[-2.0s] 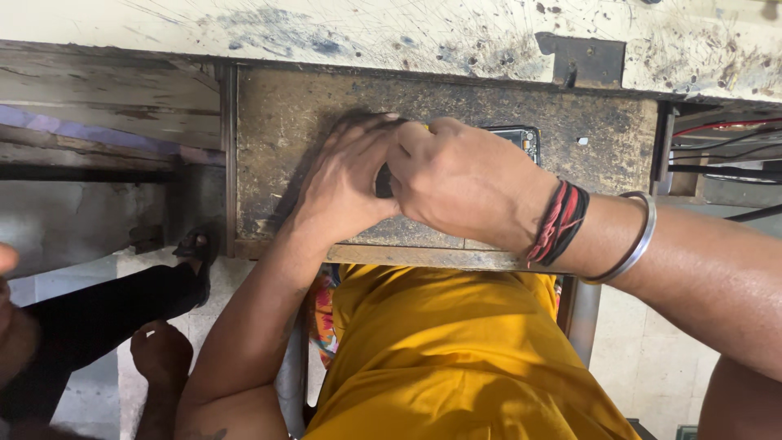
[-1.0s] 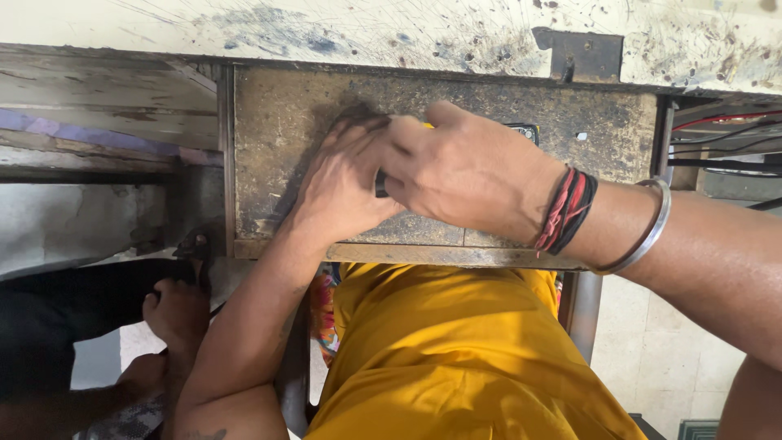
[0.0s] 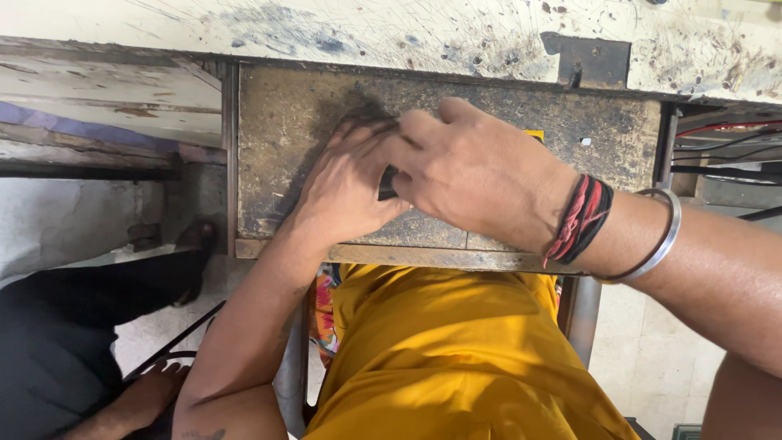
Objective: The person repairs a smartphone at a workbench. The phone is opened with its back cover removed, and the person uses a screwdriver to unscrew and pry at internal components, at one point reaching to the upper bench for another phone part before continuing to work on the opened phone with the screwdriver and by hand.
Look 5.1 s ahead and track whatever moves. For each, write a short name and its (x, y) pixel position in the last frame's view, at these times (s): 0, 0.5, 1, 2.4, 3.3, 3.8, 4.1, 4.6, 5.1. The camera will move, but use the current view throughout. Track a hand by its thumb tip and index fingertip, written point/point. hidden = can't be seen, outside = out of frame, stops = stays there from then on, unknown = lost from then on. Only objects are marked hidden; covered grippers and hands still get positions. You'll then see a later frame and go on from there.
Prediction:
left hand: (418, 200)/(408, 131) (415, 203)/(409, 133) (418, 204)/(410, 129) (407, 167)/(412, 158) (406, 169)/(413, 158) (406, 171)/(415, 159) (407, 172)/(414, 159) (399, 174)/(407, 160) (394, 172)/(402, 155)
right hand: (433, 190)/(432, 178) (434, 185)/(440, 177) (440, 180)/(438, 165) (495, 180)/(468, 166) (454, 188)/(458, 177) (453, 189)/(461, 178) (452, 197)/(450, 185) (445, 196)/(452, 189) (429, 201)/(436, 191)

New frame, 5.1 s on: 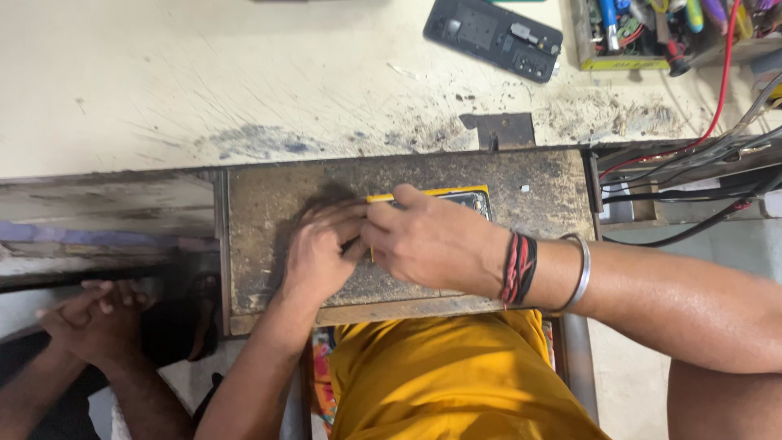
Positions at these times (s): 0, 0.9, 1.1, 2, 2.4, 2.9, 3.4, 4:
slim metal screwdriver: hidden hidden hidden (434, 226) (422, 201) hidden hidden hidden
left hand: (370, 237)/(374, 221) (373, 236)/(382, 225) (375, 236)/(383, 223) (378, 227)/(378, 217) (381, 238)/(383, 232) stops
right hand: (399, 257)/(405, 248) (429, 244)/(428, 235) (439, 247)/(415, 241) (444, 239)/(435, 223) (438, 206)/(433, 196) (420, 211)/(416, 205) (434, 200)/(426, 192) (416, 204)/(418, 196)

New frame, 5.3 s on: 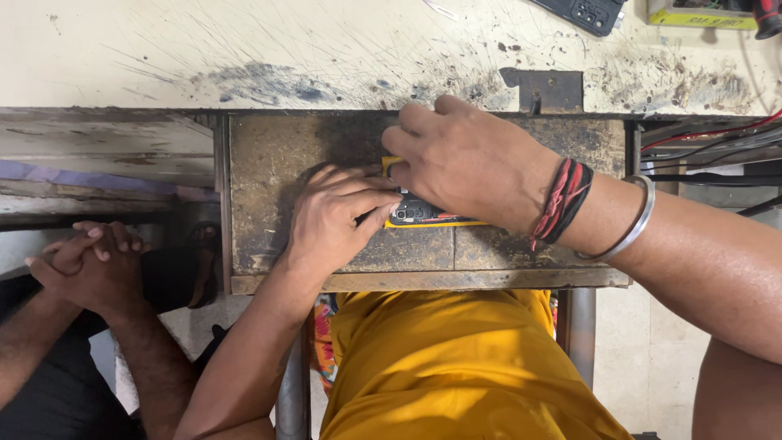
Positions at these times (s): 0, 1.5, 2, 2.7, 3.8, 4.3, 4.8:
left hand: (391, 208)/(394, 198) (392, 206)/(391, 199) (392, 207)/(393, 198) (390, 192)/(389, 183) (394, 211)/(394, 200) stops
right hand: (429, 182)/(427, 170) (427, 179)/(434, 172) (424, 179)/(424, 170) (471, 167)/(438, 154) (407, 173)/(411, 160) (402, 184)/(422, 178) (404, 178)/(413, 168)

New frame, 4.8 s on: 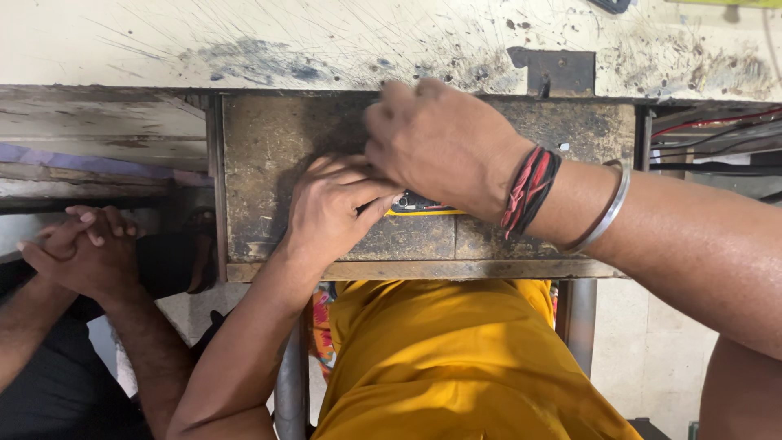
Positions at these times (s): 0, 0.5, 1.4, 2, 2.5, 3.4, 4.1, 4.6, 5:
opened black smartphone: (455, 181) (454, 180) (455, 180) (455, 179) (455, 180) (454, 177) (455, 177) (456, 178) (431, 202)
slim metal screwdriver: hidden hidden hidden hidden hidden (430, 151) (423, 162) (446, 176) (463, 186)
left hand: (394, 199)/(396, 188) (395, 199)/(399, 189) (396, 198)/(397, 187) (396, 198)/(399, 187) (394, 198)/(398, 188) (382, 169)/(379, 159) (390, 178)/(387, 167) (389, 181)/(385, 171) (385, 189)/(389, 178)
right hand: (405, 164)/(414, 153) (408, 165)/(419, 157) (420, 165)/(427, 154) (417, 161)/(419, 148) (414, 158)/(420, 148) (458, 154)/(434, 142) (453, 172)/(438, 160) (430, 175)/(427, 163) (446, 189)/(448, 183)

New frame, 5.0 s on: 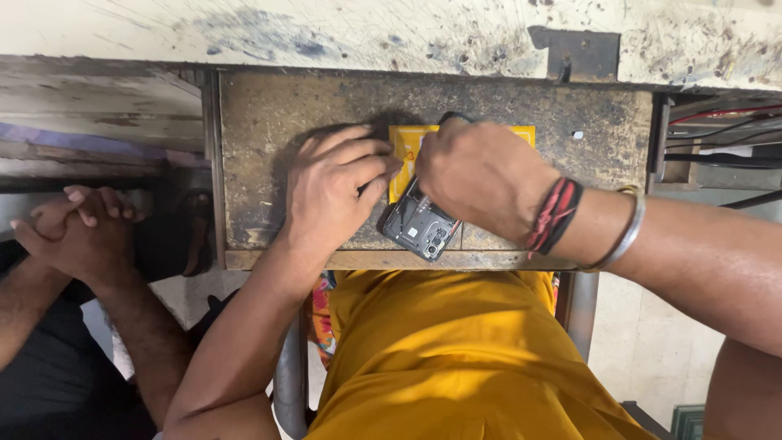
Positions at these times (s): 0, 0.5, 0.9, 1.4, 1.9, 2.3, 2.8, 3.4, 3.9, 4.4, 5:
opened black smartphone: (437, 189) (453, 181) (458, 157) (459, 156) (458, 156) (459, 155) (458, 155) (457, 154) (459, 155) (463, 157) (455, 161)
slim metal screwdriver: (471, 173) (490, 186) (529, 170) (539, 250) (513, 232) (510, 231) (506, 230) (501, 230) (537, 226) (531, 179) (562, 170)
left hand: (390, 175)/(394, 164) (397, 172)/(398, 167) (394, 175)/(400, 170) (393, 175)/(399, 166) (393, 174)/(398, 167) (390, 175)/(397, 167) (392, 174)/(397, 165) (393, 174)/(398, 165) (395, 174)/(400, 165) (398, 174)/(405, 167) outside
right hand: (453, 176)/(455, 171) (481, 207)/(472, 126) (534, 183)/(530, 164) (523, 247)/(523, 233) (508, 232)/(507, 217) (506, 232)/(503, 217) (502, 233)/(499, 217) (495, 236)/(494, 219) (527, 224)/(532, 214) (537, 188)/(544, 174) (564, 178)/(567, 155)

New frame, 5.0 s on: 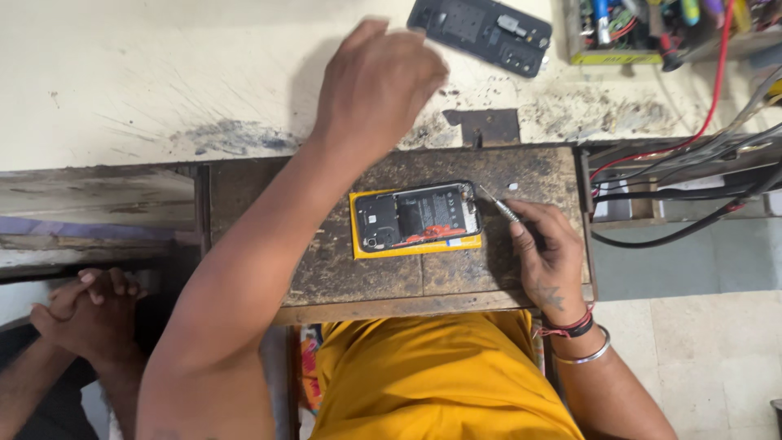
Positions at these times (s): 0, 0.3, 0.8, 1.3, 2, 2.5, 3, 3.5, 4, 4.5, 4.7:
opened black smartphone: (417, 218) (417, 218) (418, 216) (429, 215) (434, 214) (434, 214) (433, 215) (432, 217) (420, 215) stops
slim metal screwdriver: (510, 216) (506, 216) (504, 222) (421, 225) (407, 230) (400, 233) (398, 207) hidden hidden hidden hidden
left hand: (439, 76)/(438, 77) (460, 19)/(470, 17) (392, 242)/(383, 175) (385, 264)/(369, 179) (390, 265)/(374, 179) (390, 264)/(378, 188) (391, 263)/(372, 180) (385, 262)/(371, 185) (379, 259)/(363, 196) (380, 261)/(358, 193) (377, 261)/(357, 198)
right hand: (512, 224)/(511, 203) (511, 225)/(508, 203) (502, 233)/(506, 214) (443, 230)/(427, 219) (437, 239)/(416, 226) (426, 240)/(409, 228) (415, 212)/(410, 204) (402, 222)/(399, 214) (372, 230)/(377, 213) (371, 222)/(378, 207) (374, 226)/(387, 213)

